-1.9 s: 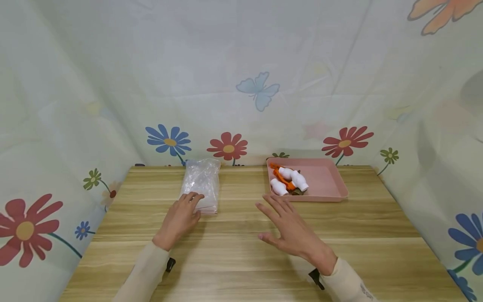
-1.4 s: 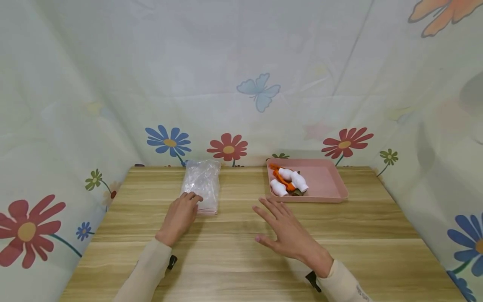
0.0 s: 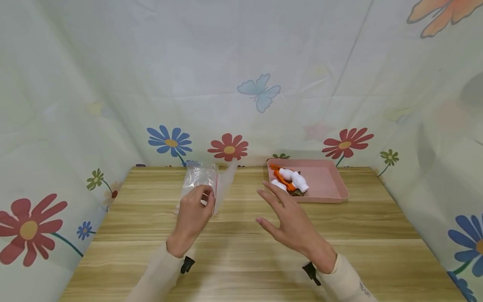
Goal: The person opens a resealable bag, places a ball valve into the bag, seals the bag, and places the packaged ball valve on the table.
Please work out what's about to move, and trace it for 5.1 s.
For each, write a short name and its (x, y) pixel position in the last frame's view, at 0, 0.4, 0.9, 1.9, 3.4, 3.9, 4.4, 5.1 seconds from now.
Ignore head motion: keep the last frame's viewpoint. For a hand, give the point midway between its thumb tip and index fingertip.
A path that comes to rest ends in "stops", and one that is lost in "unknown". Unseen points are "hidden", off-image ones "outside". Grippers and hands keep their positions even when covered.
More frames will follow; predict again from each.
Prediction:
clear resealable bag with red zip line: (224, 185) (233, 185) (243, 182) (246, 184) (237, 221) stops
left hand: (217, 191) (228, 193) (242, 196) (241, 203) (236, 202) stops
right hand: (260, 204) (255, 199) (249, 196) (272, 201) (269, 202) (287, 171) (284, 170) (280, 164)

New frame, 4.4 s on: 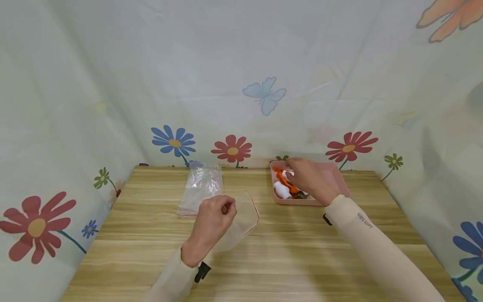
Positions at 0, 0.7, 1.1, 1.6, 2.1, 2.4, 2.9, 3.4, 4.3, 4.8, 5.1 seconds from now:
white ball valve with orange handle: hidden hidden hidden (305, 181) (306, 187) (307, 191) (309, 183) (304, 168) (300, 166) (287, 174) (275, 179)
right hand: (288, 172) (283, 166) (279, 170) (278, 172) (280, 170) (292, 174) (308, 166) (308, 159) (309, 158) (297, 169) (285, 174)

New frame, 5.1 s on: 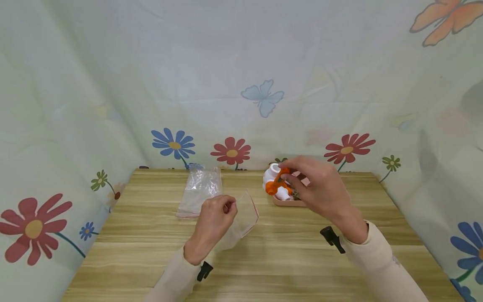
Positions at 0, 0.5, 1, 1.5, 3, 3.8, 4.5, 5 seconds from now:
clear resealable bag with red zip line: (239, 221) (240, 221) (240, 222) (241, 221) (243, 215) (241, 212) (249, 217) (251, 219)
white ball valve with orange handle: (273, 179) (257, 194) (251, 204) (247, 208) (241, 222) (240, 221) (255, 228) (255, 230)
left hand: (240, 202) (241, 201) (242, 200) (243, 199) (240, 195) (237, 193) (234, 192) (256, 196)
right hand: (283, 174) (268, 189) (260, 198) (253, 205) (261, 200) (259, 202) (265, 197) (263, 199)

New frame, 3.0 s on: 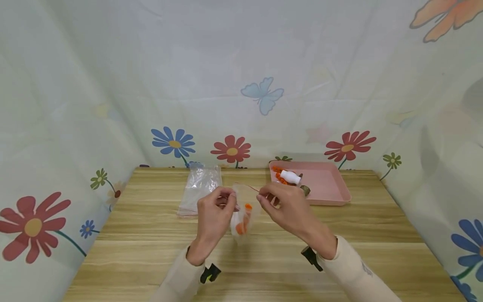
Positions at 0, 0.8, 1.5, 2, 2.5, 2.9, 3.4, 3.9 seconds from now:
clear resealable bag with red zip line: (243, 213) (241, 210) (249, 215) (251, 217) stops
white ball valve with orange handle: (241, 220) (240, 219) (256, 225) (255, 228) stops
left hand: (240, 193) (237, 191) (234, 189) (256, 194) (258, 200) (255, 201) (252, 203) (249, 203)

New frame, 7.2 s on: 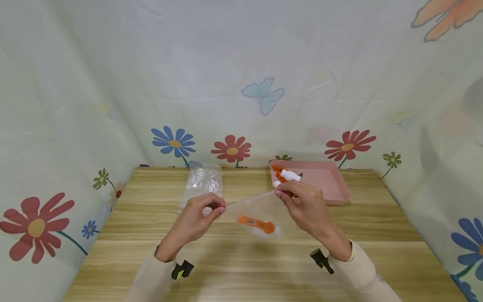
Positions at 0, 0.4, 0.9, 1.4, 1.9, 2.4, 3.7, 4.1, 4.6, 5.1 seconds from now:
clear resealable bag with red zip line: (256, 216) (259, 216) (257, 217) (255, 213) (248, 203) (249, 199) (250, 187) stops
white ball valve with orange handle: (260, 226) (263, 225) (260, 228) (253, 223) (242, 211) (243, 209) (246, 197) (248, 192) stops
left hand: (230, 209) (239, 206) (241, 207) (232, 198) (231, 188) (234, 179) (235, 165) (234, 164) (234, 172) (230, 186)
right hand: (278, 193) (275, 195) (273, 196) (278, 189) (276, 185) (273, 175) (268, 161) (269, 160) (273, 163) (272, 178)

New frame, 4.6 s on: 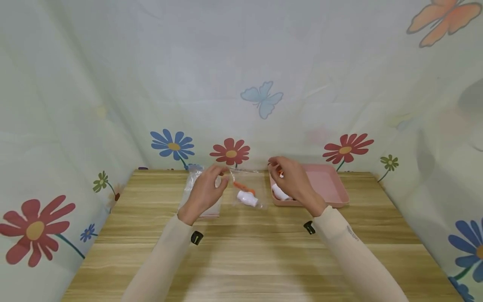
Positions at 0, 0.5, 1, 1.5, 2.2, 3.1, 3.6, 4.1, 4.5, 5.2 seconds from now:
clear resealable bag with red zip line: (199, 192) (199, 192) (199, 192) (199, 192) (199, 192) (199, 192) (205, 191) (216, 188) (231, 186) (247, 182)
left hand: (233, 174) (229, 189) (213, 200) (210, 208) (209, 205) (207, 209) (209, 200) (213, 191) (221, 186) (243, 184)
right hand: (272, 165) (270, 180) (266, 198) (265, 209) (262, 211) (262, 212) (266, 206) (266, 200) (264, 192) (258, 189)

